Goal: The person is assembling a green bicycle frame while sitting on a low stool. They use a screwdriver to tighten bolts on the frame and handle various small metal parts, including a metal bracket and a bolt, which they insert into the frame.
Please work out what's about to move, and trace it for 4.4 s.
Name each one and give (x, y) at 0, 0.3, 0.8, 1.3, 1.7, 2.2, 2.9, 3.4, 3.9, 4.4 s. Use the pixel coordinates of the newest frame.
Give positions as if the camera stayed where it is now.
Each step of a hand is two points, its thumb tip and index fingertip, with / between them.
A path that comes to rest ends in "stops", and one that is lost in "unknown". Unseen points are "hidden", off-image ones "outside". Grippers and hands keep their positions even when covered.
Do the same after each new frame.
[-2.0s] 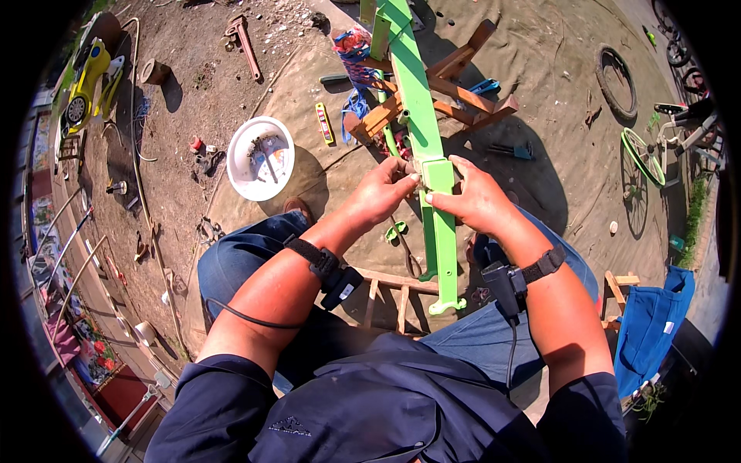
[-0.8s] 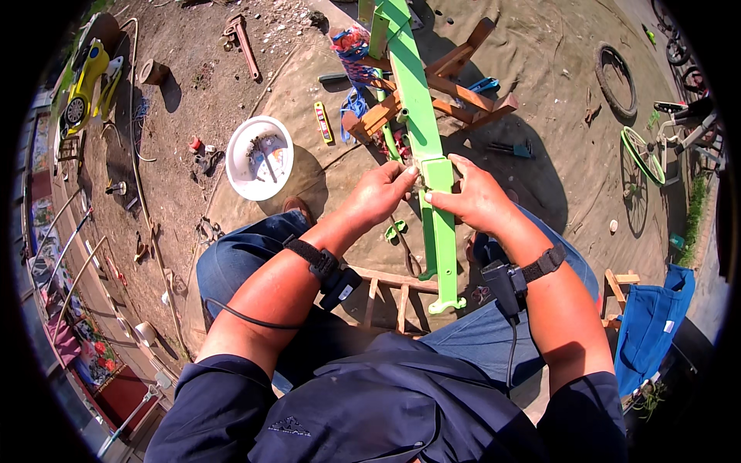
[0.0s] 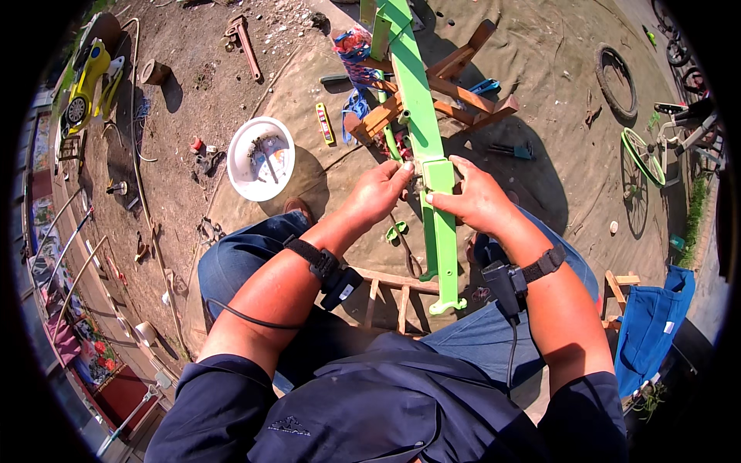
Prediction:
left hand: (415, 175)/(411, 180) (414, 176)/(408, 187) (414, 174)/(410, 184) (413, 172)/(410, 185) (413, 174)/(410, 184) (411, 170)/(411, 188) (412, 172)/(410, 182) (410, 171)/(410, 182) (399, 170)/(400, 187) (394, 167)/(393, 186)
right hand: (432, 197)/(437, 170) (433, 196)/(439, 169) (429, 201)/(444, 159) (430, 201)/(446, 158) (433, 197)/(437, 170) (431, 199)/(441, 164) (430, 202)/(446, 157) (432, 196)/(442, 166) stops

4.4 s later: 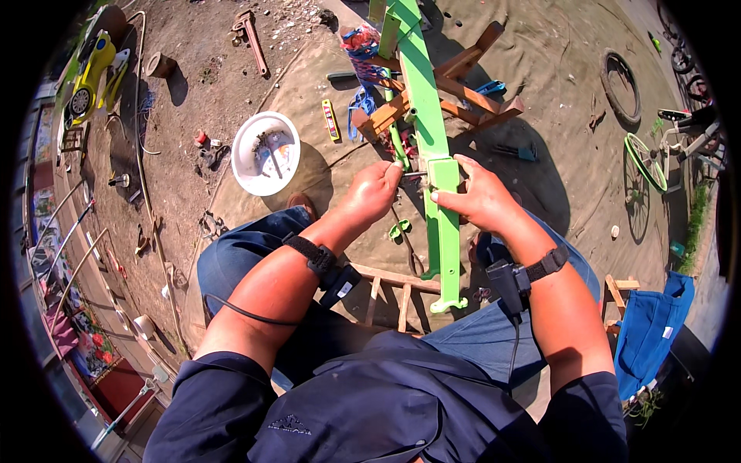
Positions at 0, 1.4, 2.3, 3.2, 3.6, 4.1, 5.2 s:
long metal bolt: (413, 175) (373, 169) (374, 200) (422, 184) (421, 176) stops
left hand: (400, 164)/(398, 184) (362, 170)/(366, 188) (372, 209)/(371, 200) (419, 187)/(416, 180) (418, 178)/(410, 177) (420, 178)/(413, 174) (420, 177)/(418, 173)
right hand: (437, 196)/(445, 161) (441, 194)/(451, 162) (444, 193)/(447, 169) (445, 208)/(449, 181) stops

